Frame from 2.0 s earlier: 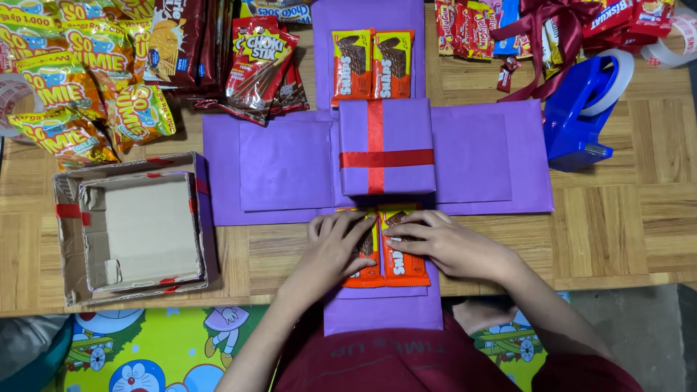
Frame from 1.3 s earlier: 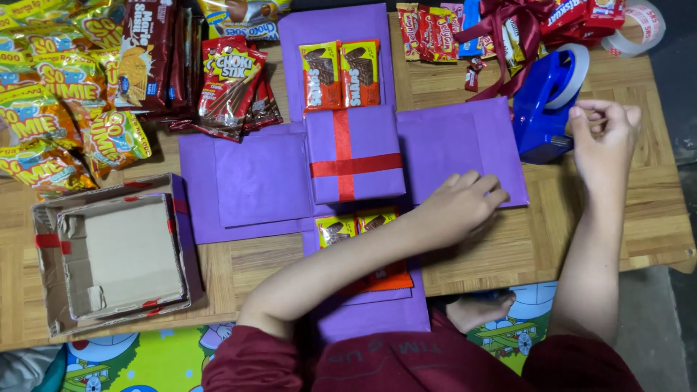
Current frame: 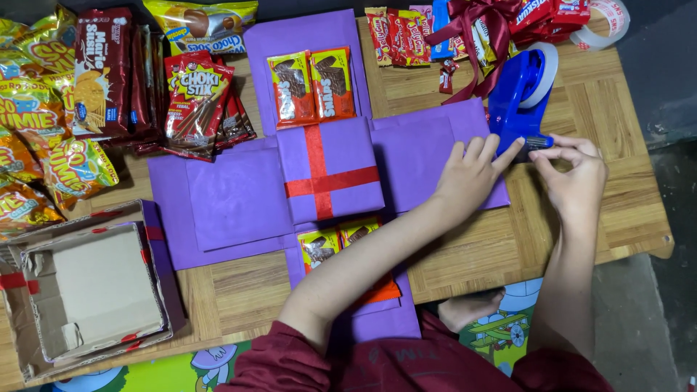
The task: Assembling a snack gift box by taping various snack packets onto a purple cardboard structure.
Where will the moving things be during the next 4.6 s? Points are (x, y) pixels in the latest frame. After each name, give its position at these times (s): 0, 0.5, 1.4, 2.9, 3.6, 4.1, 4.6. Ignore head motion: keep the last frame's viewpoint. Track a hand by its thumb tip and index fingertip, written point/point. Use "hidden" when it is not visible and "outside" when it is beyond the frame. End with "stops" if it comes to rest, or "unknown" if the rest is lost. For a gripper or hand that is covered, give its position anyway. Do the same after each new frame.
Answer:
piece of clear tape: (533, 152) (526, 175) (339, 256) (343, 265) (346, 264) (346, 260) (342, 253)
left hand: (495, 165)/(518, 132) (474, 204)/(489, 183) (326, 311)/(331, 254) (340, 272)/(332, 271) (333, 273)/(325, 273) (327, 269)/(325, 255) (331, 311)/(331, 260)
right hand: (534, 156)/(539, 151) (525, 177)/(534, 176) (370, 301)/(346, 262) (354, 266)/(350, 265) (355, 269)/(354, 258) (364, 262)/(366, 258) (368, 290)/(355, 247)

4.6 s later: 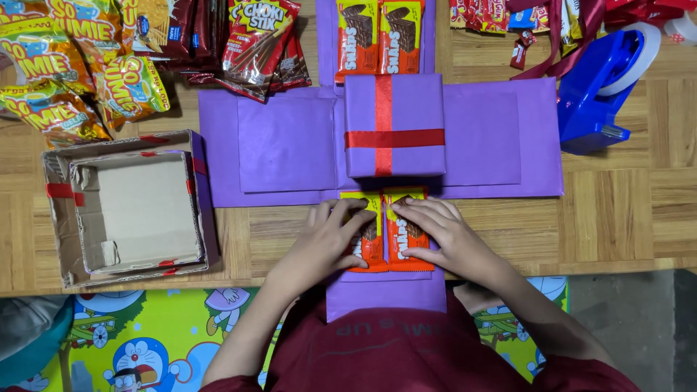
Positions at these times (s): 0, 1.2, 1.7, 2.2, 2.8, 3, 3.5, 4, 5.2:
piece of clear tape: (383, 212) (385, 225) (384, 228) (386, 229) (384, 231) (384, 230) (382, 226) hidden hidden
left hand: (364, 267)/(371, 218) (381, 228)/(365, 232) (378, 228)/(364, 231) (378, 230)/(363, 232) (376, 229)/(361, 230) (376, 229)/(361, 231) (372, 231)/(356, 217) (469, 246)/(456, 224) (557, 144)/(591, 115)
right hand: (404, 253)/(398, 208) (391, 229)/(401, 227) (388, 228)/(403, 229) (395, 233)/(404, 231) (392, 232)/(405, 231) (392, 231)/(406, 229) (392, 229)/(407, 224) (507, 165)/(513, 165) (597, 144)/(603, 144)

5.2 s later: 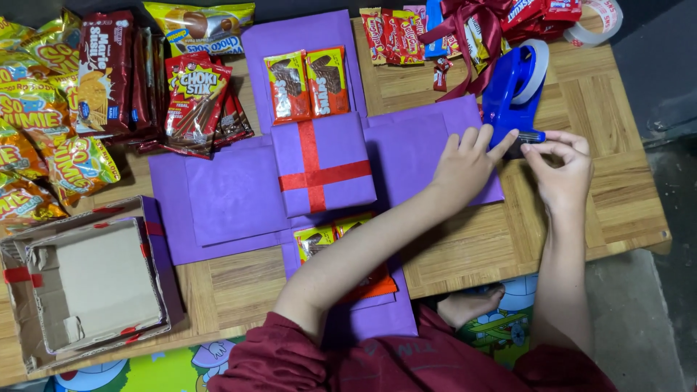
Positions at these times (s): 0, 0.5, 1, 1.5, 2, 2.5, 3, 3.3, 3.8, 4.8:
piece of clear tape: (522, 146) (513, 160) (423, 206) (381, 244) (381, 253) (382, 254) (384, 259) (382, 255) stops
left hand: (492, 154)/(512, 124) (489, 152)/(508, 121) (378, 255)/(383, 239) (368, 271)/(369, 241) (367, 279)/(360, 251) (364, 277)/(362, 247) (361, 268)/(357, 257) (359, 262)/(361, 254) (358, 256)/(372, 249) (363, 259)/(374, 250)
right hand: (526, 149)/(531, 148) (515, 165)/(521, 162) (430, 207)/(422, 208) (385, 243)/(375, 220) (386, 255)/(387, 249) (387, 256)/(385, 252) (391, 262)/(389, 262) (388, 256)/(386, 257) (387, 257)/(388, 257) (395, 256)/(392, 253)

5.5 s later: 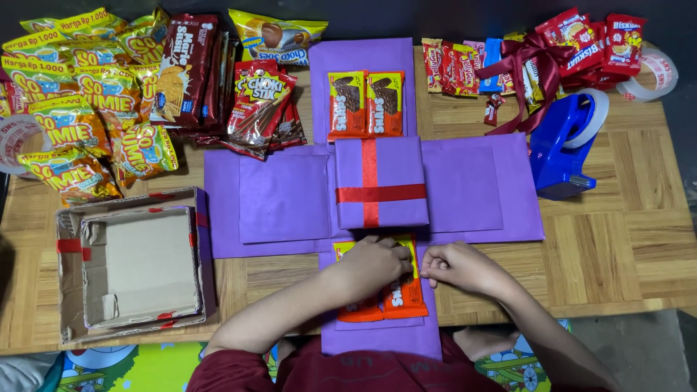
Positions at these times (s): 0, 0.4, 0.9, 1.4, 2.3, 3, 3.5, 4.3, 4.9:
left hand: (395, 278)/(405, 267) (394, 278)/(405, 268) (394, 277)/(404, 269) (394, 277)/(404, 270) (388, 273)/(401, 269) (392, 271)/(402, 270) (506, 246)/(514, 238) (529, 191)/(559, 162) (528, 183)/(562, 157)
right hand: (426, 274)/(429, 277) (426, 275)/(431, 276) (428, 278)/(432, 276) (422, 276)/(428, 265) (417, 277)/(437, 268) (421, 268)/(430, 256) (584, 140)/(590, 146) (577, 169)/(574, 170) (569, 183)/(568, 180)

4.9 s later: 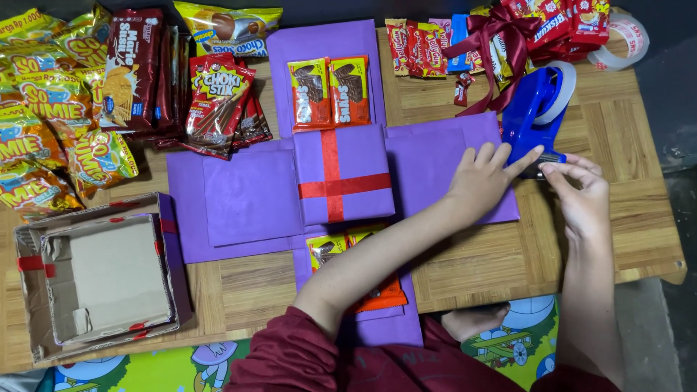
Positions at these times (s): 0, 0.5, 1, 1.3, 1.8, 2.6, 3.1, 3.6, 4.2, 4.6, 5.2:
piece of clear tape: (540, 164) (541, 175) (455, 197) (375, 257) (341, 259) (329, 256) (332, 258) (317, 272) (311, 263) (310, 271) (312, 265)
left hand: (507, 171)/(539, 143) (509, 174)/(540, 144) (424, 264)/(421, 260) (342, 284)/(339, 283) (334, 288)/(323, 277) (321, 276)/(311, 270) (317, 264)/(314, 266) (308, 278)/(296, 271) (304, 267)/(296, 260) (301, 277)/(297, 261) (306, 270)/(304, 262)
right hand: (548, 169)/(548, 165) (545, 180)/(552, 176) (462, 203)/(458, 201) (389, 256)/(384, 256) (364, 279)/(349, 258) (341, 277)/(326, 254) (343, 276)/(333, 251) (325, 285)/(324, 277) (323, 269)/(321, 270) (318, 279)/(323, 275) (320, 275)/(319, 271)

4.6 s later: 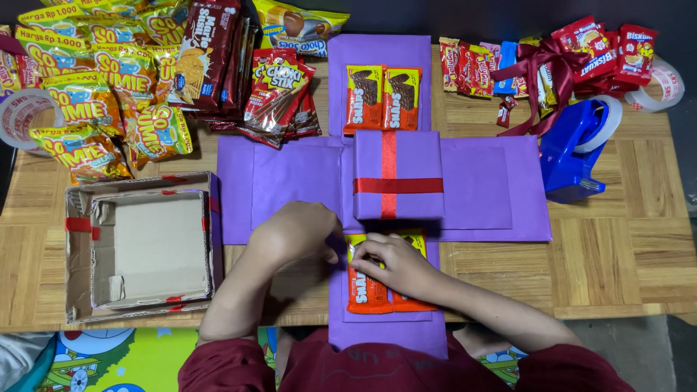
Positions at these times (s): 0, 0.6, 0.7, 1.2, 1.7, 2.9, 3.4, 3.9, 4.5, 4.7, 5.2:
piece of clear tape: (346, 257) (349, 251) (349, 248) (344, 246) (342, 266) (341, 271) (339, 276) (338, 277) (337, 276) (336, 276) (336, 262)
left hand: (338, 262)/(333, 247) (343, 255)/(339, 248) (346, 250)/(339, 239) (328, 244)/(321, 241) (333, 266)/(327, 263) (332, 269)/(328, 269) (328, 274)/(324, 272) (330, 280)/(324, 278) (327, 279)/(314, 268) (328, 278)/(315, 269) (328, 263)/(318, 256)
right hand: (355, 265)/(357, 262) (357, 260)/(355, 257) (358, 257)/(354, 255) (374, 255)/(370, 236) (365, 281)/(355, 247) (359, 280)/(349, 273) (359, 284)/(353, 279) (356, 284)/(351, 281) (357, 287)/(353, 281) (357, 284)/(351, 280) (361, 283)/(354, 278)

